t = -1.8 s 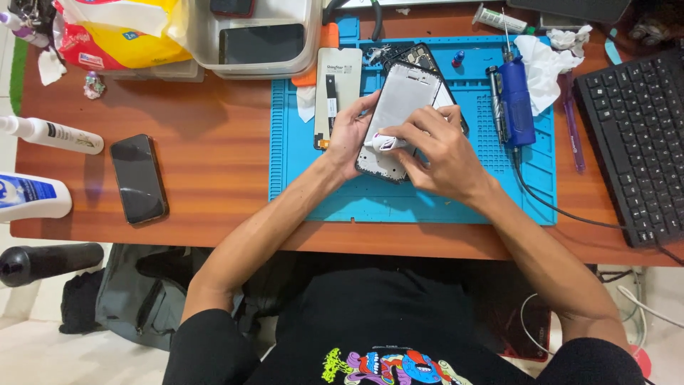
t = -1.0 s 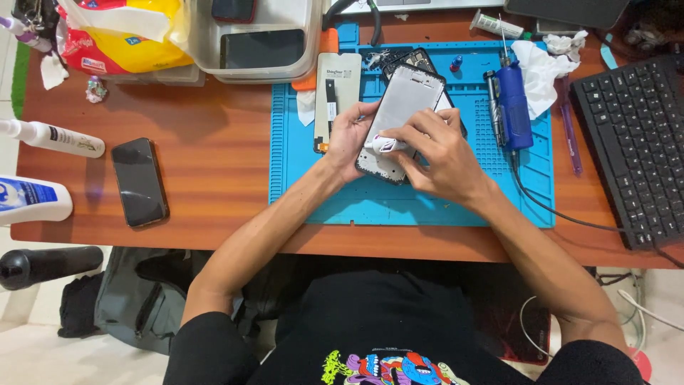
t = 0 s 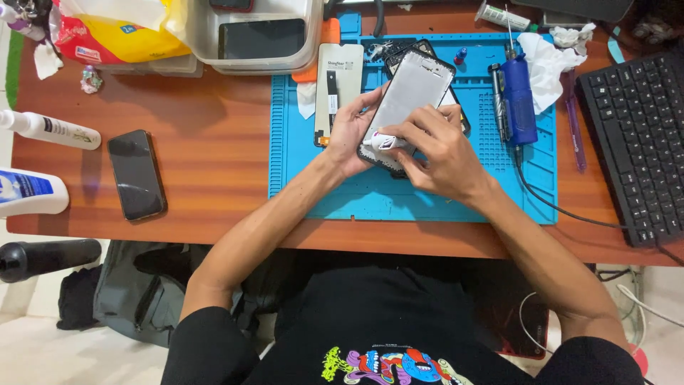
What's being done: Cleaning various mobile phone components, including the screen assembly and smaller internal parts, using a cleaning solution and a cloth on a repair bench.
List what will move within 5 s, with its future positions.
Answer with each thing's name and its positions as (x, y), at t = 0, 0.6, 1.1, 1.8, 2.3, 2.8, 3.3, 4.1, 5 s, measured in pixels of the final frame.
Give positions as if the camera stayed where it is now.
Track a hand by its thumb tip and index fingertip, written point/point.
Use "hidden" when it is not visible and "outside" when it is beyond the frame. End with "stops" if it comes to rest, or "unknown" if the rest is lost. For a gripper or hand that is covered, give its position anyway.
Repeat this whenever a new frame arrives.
left hand: (376, 90)/(398, 83) (377, 90)/(400, 87) (377, 90)/(403, 94) (379, 88)/(402, 94) (379, 88)/(403, 95) (380, 88)/(404, 96) (379, 87)/(402, 94) (378, 85)/(401, 90) (371, 84)/(395, 88)

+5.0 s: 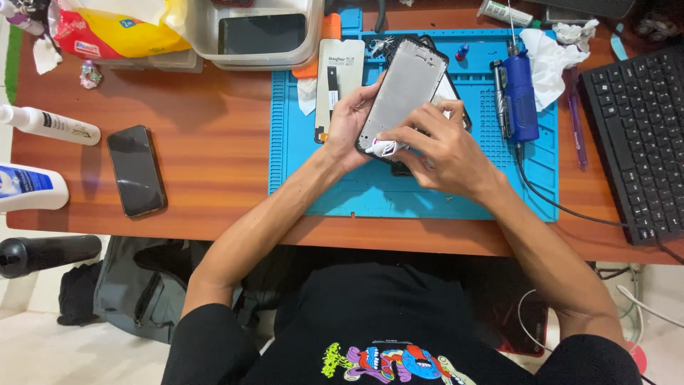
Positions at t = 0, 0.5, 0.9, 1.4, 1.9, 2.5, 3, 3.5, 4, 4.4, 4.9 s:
gray phone frame with black rim: (404, 99) (400, 95) (396, 93) (394, 90) (392, 89) (385, 82) (387, 83) (385, 83) (385, 81) (384, 80) (380, 77)
white and purple glue tube: (385, 148) (388, 148) (388, 146) (391, 145) (391, 144) (391, 143) (391, 143) (394, 142) (396, 141) stops
left hand: (373, 80)/(397, 85) (370, 81)/(393, 81) (370, 79)/(387, 68) (365, 75)/(393, 66) (365, 72)/(394, 62) (360, 65)/(394, 53) (361, 67)/(393, 51) (360, 66)/(392, 52) (359, 65)/(396, 55) (357, 64)/(395, 54) (353, 60)/(394, 52)
right hand: (387, 151)/(384, 139) (390, 151)/(386, 140) (396, 149)/(386, 136) (397, 147)/(389, 135) (397, 148)/(388, 133) (396, 148)/(390, 133) (398, 144)/(390, 132) (397, 147)/(392, 132) (406, 139)/(394, 131) stops

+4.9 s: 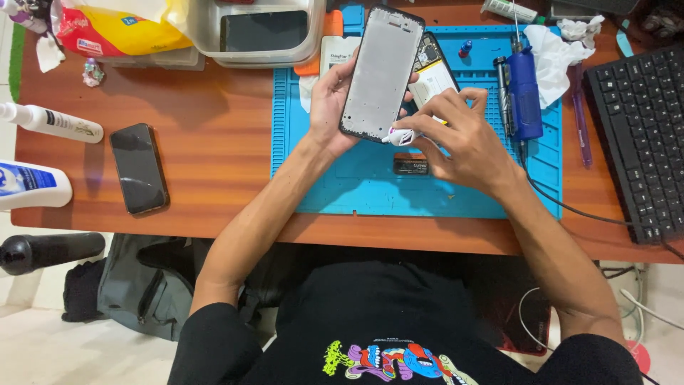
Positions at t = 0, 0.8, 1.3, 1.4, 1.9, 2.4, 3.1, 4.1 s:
gray phone frame with black rim: (382, 74) (382, 75) (372, 75) (368, 71) (394, 113) (348, 91) (355, 94) (355, 94)
white and purple glue tube: (401, 136) (425, 108) (505, 40) (498, 41) (482, 45) (460, 54) (424, 82) (436, 82)
left hand: (355, 56)/(396, 49) (355, 55)/(387, 43) (340, 49)/(378, 42) (336, 48)/(374, 40) (378, 69)/(399, 82) (342, 36)/(345, 50) (419, 108)/(414, 56) (444, 97)/(434, 89)
right hand: (412, 133)/(400, 127) (416, 121)/(419, 96) (506, 51)/(507, 35) (497, 56)/(500, 33) (481, 56)/(491, 44) (452, 69)/(456, 64) (429, 92)/(444, 72) (616, 25)/(609, 2)

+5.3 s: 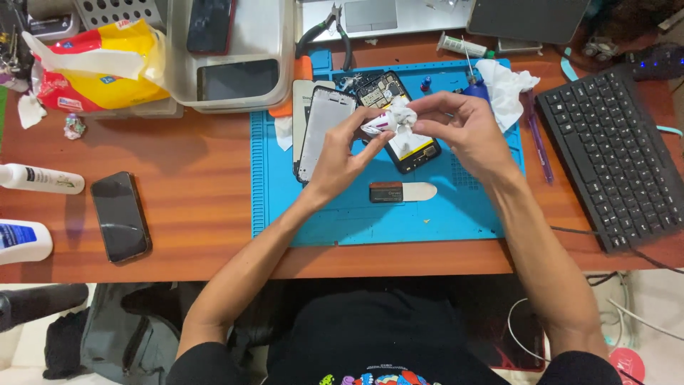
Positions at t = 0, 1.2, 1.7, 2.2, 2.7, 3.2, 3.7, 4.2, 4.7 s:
white and purple glue tube: (378, 124) (376, 130) (376, 126) (387, 130) (377, 131) (381, 129) (365, 113) (339, 92) (340, 92)
small crumpled white tissue: (401, 115) (420, 119) (399, 124) (402, 126) (400, 127) (403, 127) (427, 90) stops
left hand: (392, 134)/(390, 114) (387, 135)/(394, 140) (386, 131)/(392, 136) (383, 138)/(390, 118) (391, 139)/(392, 137) (392, 138)/(395, 139) (376, 121)/(378, 118) (350, 102)/(350, 97) (352, 100)/(351, 99)
right hand: (410, 128)/(408, 105) (435, 101)/(432, 108) (412, 121)/(413, 115) (409, 120)/(409, 119) (413, 117)/(413, 121) (420, 112)/(415, 120) (442, 92)/(441, 87) (430, 101)/(446, 106) (376, 149)/(364, 140)

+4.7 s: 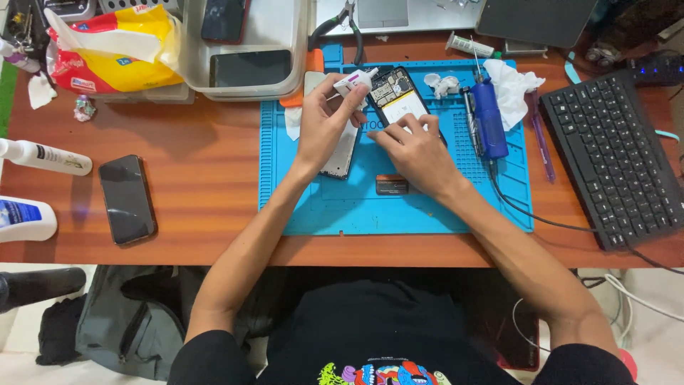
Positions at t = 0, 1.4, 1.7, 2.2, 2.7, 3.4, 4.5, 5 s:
white and purple glue tube: (354, 82) (379, 107) (383, 109) (386, 110) (387, 112) (386, 112) (387, 115) (388, 117)
small black glue cap: hidden (431, 93) (435, 98) (433, 105) (433, 105) (434, 106) (435, 107) (412, 117)
left hand: (365, 90)/(364, 90) (388, 116)/(393, 108) (393, 121)/(396, 107) (396, 122)/(402, 102) (395, 124)/(403, 101) (397, 125)/(407, 102) (391, 127)/(397, 99) (395, 128)/(403, 101)
right hand: (384, 143)/(372, 133) (430, 97)/(430, 91) (433, 99)/(437, 93) (433, 108)/(438, 99) (433, 107)/(437, 100) (435, 108)/(439, 101) (434, 111)/(439, 102) (410, 116)/(414, 117)

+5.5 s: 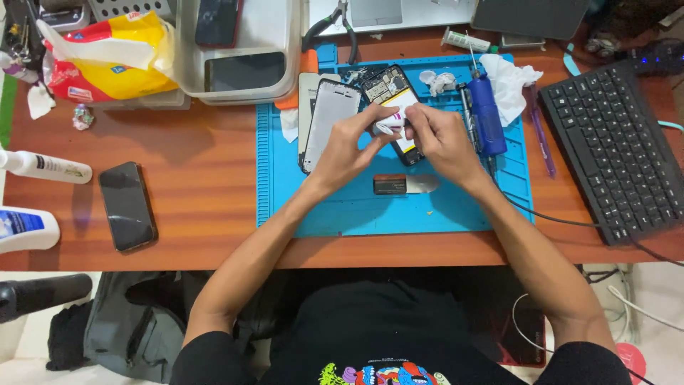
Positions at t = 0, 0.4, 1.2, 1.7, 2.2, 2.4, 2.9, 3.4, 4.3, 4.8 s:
white and purple glue tube: (390, 123) (385, 121) (357, 97) (357, 97) (356, 95) (354, 95) (336, 82) (435, 52) (423, 67) (423, 67)
small black glue cap: (408, 122) (403, 120) (376, 86) (376, 87) (355, 81) (347, 78) (325, 72) (430, 29) (428, 45) (428, 45)
left hand: (397, 134)/(400, 113) (392, 132)/(393, 110) (370, 111)/(360, 88) (370, 112)/(360, 88) (371, 110)/(360, 87) (368, 106)/(358, 84) (344, 88)/(332, 78) (347, 89)/(337, 80) (335, 127)/(315, 82) (343, 119)/(332, 98)
right hand: (409, 107)/(409, 140) (403, 115)/(403, 128) (379, 32)/(378, 7) (374, 28)/(380, 6) (375, 27)/(385, 7) (375, 28)/outside (355, 94)/(342, 62) (440, 55)/(447, 41) (427, 97)/(427, 93) (419, 93)/(427, 82)

